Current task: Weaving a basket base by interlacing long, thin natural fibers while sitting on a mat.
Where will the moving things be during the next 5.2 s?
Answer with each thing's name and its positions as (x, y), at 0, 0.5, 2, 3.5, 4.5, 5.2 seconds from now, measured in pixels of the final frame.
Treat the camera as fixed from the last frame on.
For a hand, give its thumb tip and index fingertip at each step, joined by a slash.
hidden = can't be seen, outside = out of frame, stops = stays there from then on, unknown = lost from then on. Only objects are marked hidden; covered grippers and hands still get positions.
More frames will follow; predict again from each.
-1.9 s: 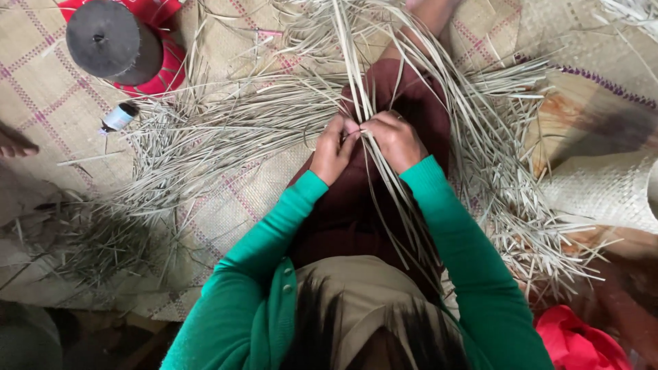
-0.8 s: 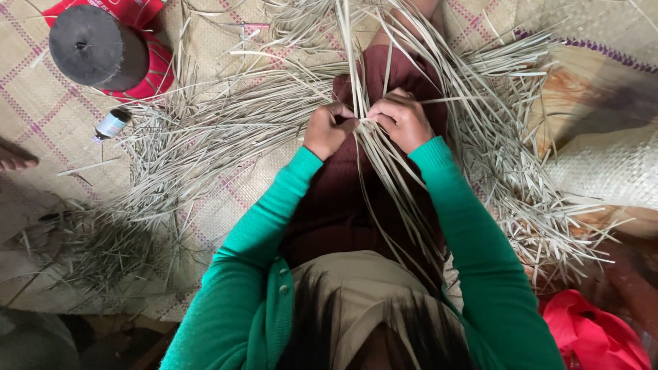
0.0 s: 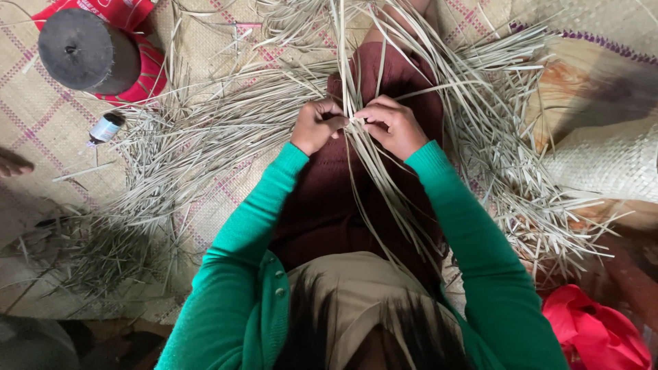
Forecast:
right hand: (363, 127)/(358, 118) (352, 124)/(347, 122) (349, 124)/(349, 121) (349, 123)/(349, 120) (344, 111)/(343, 101) (353, 131)/(353, 135)

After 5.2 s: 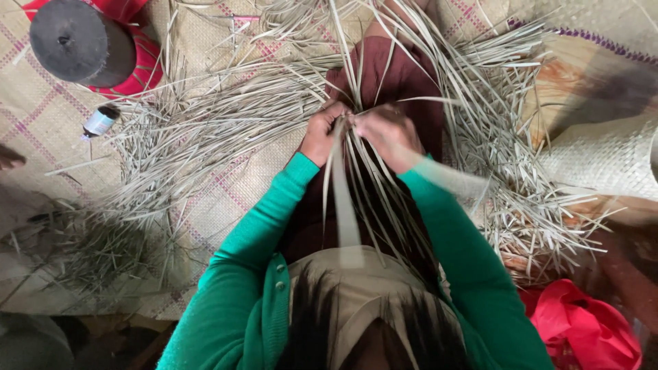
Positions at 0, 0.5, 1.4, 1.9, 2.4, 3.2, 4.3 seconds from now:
left hand: (352, 116)/(354, 117) (357, 118)/(351, 122) (358, 119)/(350, 126) (358, 118)/(356, 123) (358, 121)/(350, 120) (365, 131)/(360, 118) (345, 128)/(342, 123)
right hand: (356, 125)/(356, 129) (364, 140)/(369, 131) (378, 96)/(379, 81) (353, 144)/(354, 144) (339, 154)/(359, 140) (347, 151)/(360, 136) (347, 148)/(358, 134)

